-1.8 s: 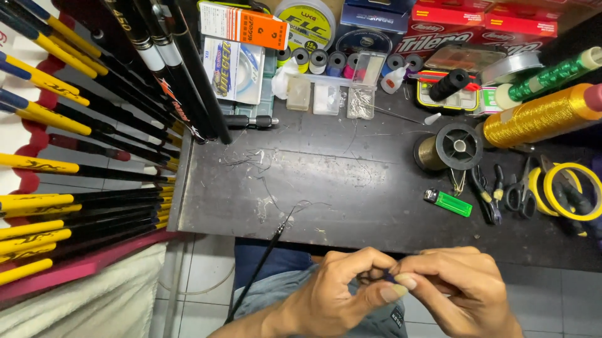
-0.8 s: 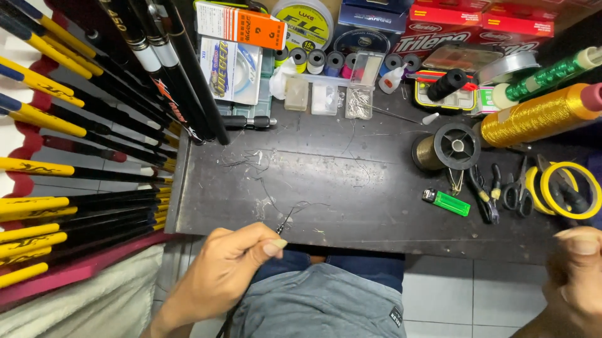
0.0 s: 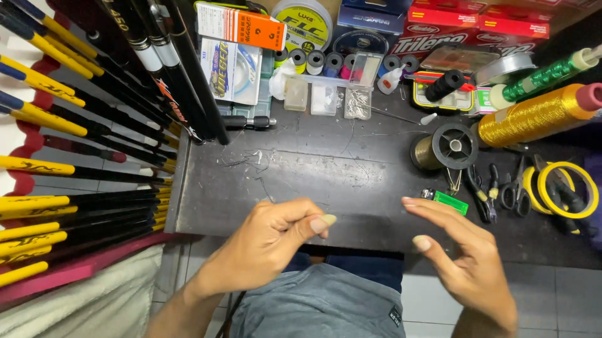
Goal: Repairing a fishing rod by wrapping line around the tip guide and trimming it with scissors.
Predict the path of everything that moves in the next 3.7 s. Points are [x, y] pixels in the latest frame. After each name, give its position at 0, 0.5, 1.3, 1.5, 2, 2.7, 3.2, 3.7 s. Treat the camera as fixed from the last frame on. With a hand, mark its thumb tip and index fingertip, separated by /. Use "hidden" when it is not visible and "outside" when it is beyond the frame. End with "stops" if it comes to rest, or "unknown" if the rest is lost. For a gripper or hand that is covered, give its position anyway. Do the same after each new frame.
length of thin black wrapping thread: [362, 217] [362, 222] [410, 223] [408, 225] [443, 240] [359, 175] [303, 178] [337, 191]
left hand: [326, 219]/[325, 242] [344, 222]/[341, 234] [356, 220]/[376, 238] [368, 226]/[374, 204] [401, 248]/[406, 250] [247, 173]/[258, 190] [214, 161]/[216, 194] [323, 150]/[324, 185]
right hand: [416, 238]/[409, 211] [379, 222]/[372, 233] [479, 225]/[463, 227] [462, 239]/[453, 241] [496, 231]/[481, 230] [473, 175]/[463, 182] [384, 194]/[384, 194] [367, 221]/[359, 200]

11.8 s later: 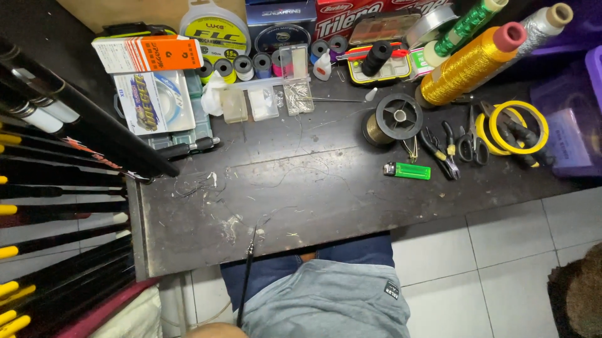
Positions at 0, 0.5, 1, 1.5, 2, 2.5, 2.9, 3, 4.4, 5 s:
black telescopic fishing rod with thin tip: [248, 266] [248, 266] [248, 266] [250, 267] [243, 266] [245, 246] [258, 220] [262, 220] [265, 225] [278, 223]
length of thin black wrapping thread: [315, 174] [315, 174] [315, 174] [315, 174] [315, 174] [268, 190] [282, 223] [281, 234] [291, 252] [309, 241]

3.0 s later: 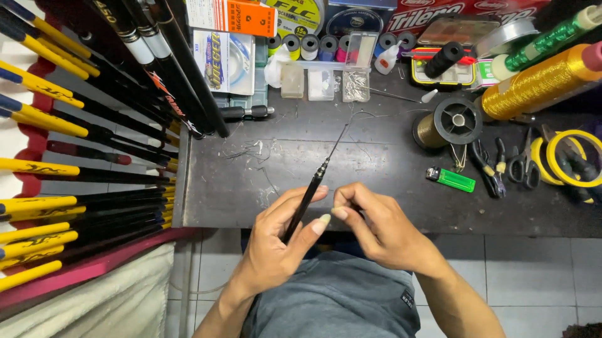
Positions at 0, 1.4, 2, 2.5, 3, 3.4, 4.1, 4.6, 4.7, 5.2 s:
black telescopic fishing rod with thin tip: [309, 195] [307, 202] [323, 202] [334, 214] [337, 213] [344, 209] [349, 210] [357, 209] [353, 212] [357, 207]
length of thin black wrapping thread: [331, 209] [338, 228] [359, 221] [341, 216] [341, 215] [343, 217] [307, 194] [308, 192] [308, 193] [354, 207]
left hand: [320, 221]/[325, 194] [323, 219]/[321, 229] [323, 221]/[319, 193] [336, 226]/[320, 202] [333, 227]/[325, 212] [334, 227]/[335, 206] [334, 224]/[351, 206] [345, 225]/[356, 201] [349, 228]/[345, 198] [346, 216]/[350, 210]
right hand: [340, 210]/[345, 215] [349, 231]/[351, 237] [389, 219]/[385, 214] [351, 221]/[352, 214] [346, 217]/[350, 212] [351, 216]/[357, 213] [369, 222]/[363, 196] [362, 208]/[359, 197] stops

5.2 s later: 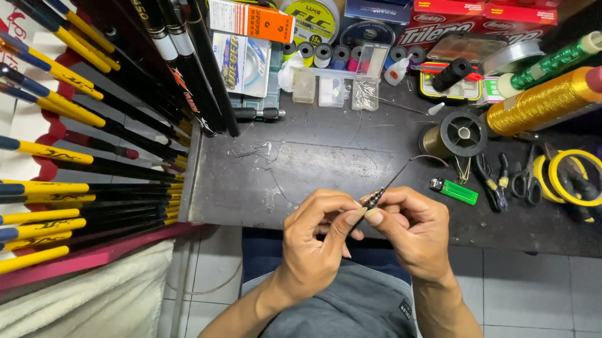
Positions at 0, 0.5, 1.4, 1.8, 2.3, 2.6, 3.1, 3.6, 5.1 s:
black telescopic fishing rod with thin tip: [363, 211] [364, 207] [362, 208] [364, 209] [367, 207] [364, 206] [368, 219] [376, 193] [365, 194]
length of thin black wrapping thread: [362, 208] [363, 208] [370, 213] [371, 213] [370, 213] [366, 212] [376, 211] [374, 198] [401, 202]
left hand: [355, 215]/[360, 210] [354, 211]/[355, 209] [352, 213]/[353, 208] [354, 210]/[355, 206] [357, 210]/[355, 204] [353, 208]/[352, 199] [364, 208]/[363, 210] [368, 219]/[368, 197] [351, 210]/[371, 190]
right hand: [368, 212]/[367, 200] [383, 218]/[387, 194] [383, 216]/[380, 212] [381, 216]/[381, 212] [386, 217]/[380, 213] [377, 217]/[375, 213] [380, 215]/[381, 218] [381, 197]/[378, 199] [444, 210]/[441, 210]

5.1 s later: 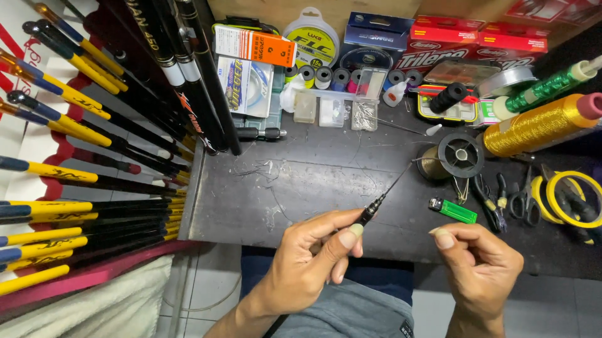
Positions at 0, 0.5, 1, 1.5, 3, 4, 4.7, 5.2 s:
black telescopic fishing rod with thin tip: [364, 219] [364, 218] [363, 217] [362, 223] [365, 219] [367, 221] [360, 225] [353, 225]
length of thin black wrapping thread: [400, 225] [399, 226] [399, 225] [402, 226] [401, 225] [402, 226] [395, 226] [385, 226]
left hand: [350, 235]/[370, 215] [358, 234]/[373, 220] [357, 233]/[374, 217] [368, 240]/[360, 233] [357, 231]/[372, 233] [360, 238]/[364, 235] [363, 242]/[361, 228] [378, 230]/[375, 225]
right hand: [443, 233]/[439, 232] [439, 235]/[436, 234] [441, 235]/[437, 234] [445, 236]/[441, 233] [439, 234]/[437, 234] [438, 233]/[436, 233] [433, 234]/[428, 236] [412, 233]/[409, 234]

